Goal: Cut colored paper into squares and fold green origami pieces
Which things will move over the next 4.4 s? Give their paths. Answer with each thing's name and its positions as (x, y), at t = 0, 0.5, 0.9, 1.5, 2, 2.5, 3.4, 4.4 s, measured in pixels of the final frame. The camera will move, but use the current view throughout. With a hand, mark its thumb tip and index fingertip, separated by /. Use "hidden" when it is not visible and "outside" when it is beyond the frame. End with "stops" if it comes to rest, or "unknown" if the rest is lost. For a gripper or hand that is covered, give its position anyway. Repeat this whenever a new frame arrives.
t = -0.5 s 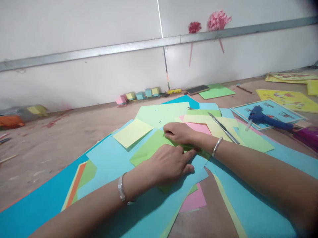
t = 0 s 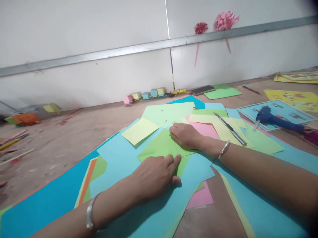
green folded paper triangle: (166, 145) (166, 148) (168, 143) (158, 131) (159, 131) (167, 139) (160, 131) (155, 136)
left hand: (178, 177)/(178, 157) (147, 165)/(138, 172) (164, 136)/(162, 137) (148, 126)/(148, 128) (146, 127)/(148, 128) (155, 131)/(149, 138) (187, 139)/(190, 138) (180, 140)/(183, 140)
right hand: (171, 134)/(172, 135) (172, 134)/(173, 137) (171, 129)/(175, 133) (176, 121)/(179, 127) (178, 118)/(182, 125) (188, 137)/(187, 136) (201, 157)/(203, 160) (239, 119)/(234, 113)

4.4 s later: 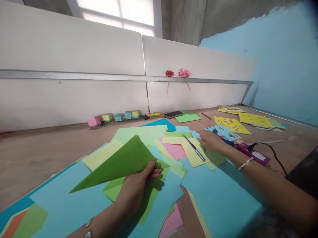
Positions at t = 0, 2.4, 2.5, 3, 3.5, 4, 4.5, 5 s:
green folded paper triangle: (127, 162) (128, 160) (129, 159) (129, 159) (129, 158) (114, 153) (118, 150) (116, 151)
scissors with red and yellow handles: hidden (199, 106) (195, 111) (190, 122) (221, 83) (152, 114) (144, 114) (138, 113)
left hand: (153, 163)/(156, 162) (154, 161)/(158, 165) (154, 161)/(158, 165) (154, 161)/(159, 164) (154, 161)/(159, 165) (143, 150)/(145, 156) stops
right hand: (199, 139)/(196, 134) (226, 93)/(217, 112) (221, 99)/(215, 118) (215, 97)/(208, 117) (248, 100)/(216, 93) (161, 137)/(150, 130) unknown

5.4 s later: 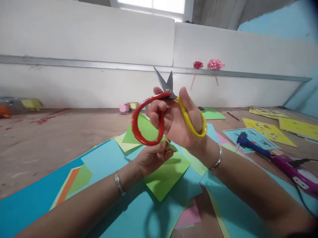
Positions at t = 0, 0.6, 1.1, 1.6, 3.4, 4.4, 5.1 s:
green folded paper triangle: (140, 131) (154, 137) (143, 134) (146, 134) (135, 128) (134, 133) (136, 135)
scissors with red and yellow handles: (170, 102) (193, 47) (199, 113) (187, 163) (175, 145) (206, 136) (186, 154)
left hand: (170, 144)/(165, 145) (175, 161)/(177, 160) (172, 145)/(174, 143) (173, 150)/(168, 147) (156, 138)/(159, 133) (161, 137)/(162, 138) (164, 143)/(163, 139)
right hand: (179, 82)/(155, 93) (186, 18)/(179, 47) (186, 121)/(189, 125) (179, 172)/(175, 157) (184, 137)/(179, 147) (192, 143)/(193, 131) (181, 159)/(181, 150)

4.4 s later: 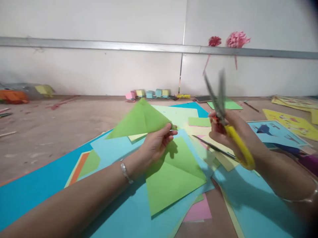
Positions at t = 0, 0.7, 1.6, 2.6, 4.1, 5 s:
green folded paper triangle: (141, 120) (142, 122) (143, 122) (148, 120) stops
scissors with red and yellow handles: (226, 127) (196, 146) stops
left hand: (169, 125)/(171, 127) (173, 132)/(172, 128) (176, 134)/(174, 130) (173, 129)/(174, 129) (174, 133)/(172, 128) (175, 132)/(173, 124)
right hand: (207, 134)/(208, 119) (191, 151)/(191, 141) (189, 150)/(190, 140) (190, 151)/(191, 143) (193, 150)/(190, 137) (190, 150)/(190, 142)

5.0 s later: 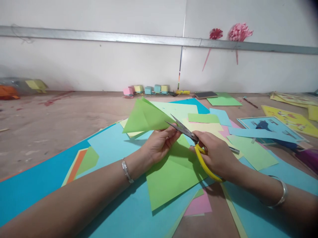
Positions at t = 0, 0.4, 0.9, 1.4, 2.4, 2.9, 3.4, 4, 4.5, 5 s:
green folded paper triangle: (146, 117) (146, 117) (147, 117) (147, 117) (147, 114) (146, 114) (147, 114) (148, 114) (151, 115) (158, 117)
left hand: (176, 128)/(174, 120) (175, 127)/(174, 120) (175, 127)/(175, 122) (175, 127)/(175, 123) (168, 122)/(167, 122) (168, 121)/(168, 122) (168, 122)/(168, 122) (168, 120)/(167, 123) (172, 124)/(171, 124) (179, 129)/(176, 131)
right hand: (191, 146)/(191, 138) (191, 146)/(191, 137) (190, 146)/(192, 136) (190, 146)/(192, 137) (190, 144)/(195, 139) (190, 145)/(196, 141) (192, 146)/(195, 142) (200, 144)/(192, 135) (191, 146)/(191, 136) (191, 147)/(190, 138)

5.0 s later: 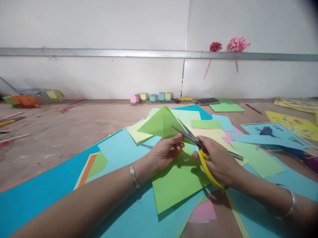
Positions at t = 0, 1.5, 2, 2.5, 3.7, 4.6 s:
scissors with red and yellow handles: (200, 147) (201, 150) (201, 150) (200, 151) (200, 150) (219, 123)
right hand: (194, 152)/(194, 144) (191, 153)/(195, 150) (191, 153)/(194, 149) (192, 154)/(194, 149) (192, 153)/(195, 151) (220, 129)/(217, 120)

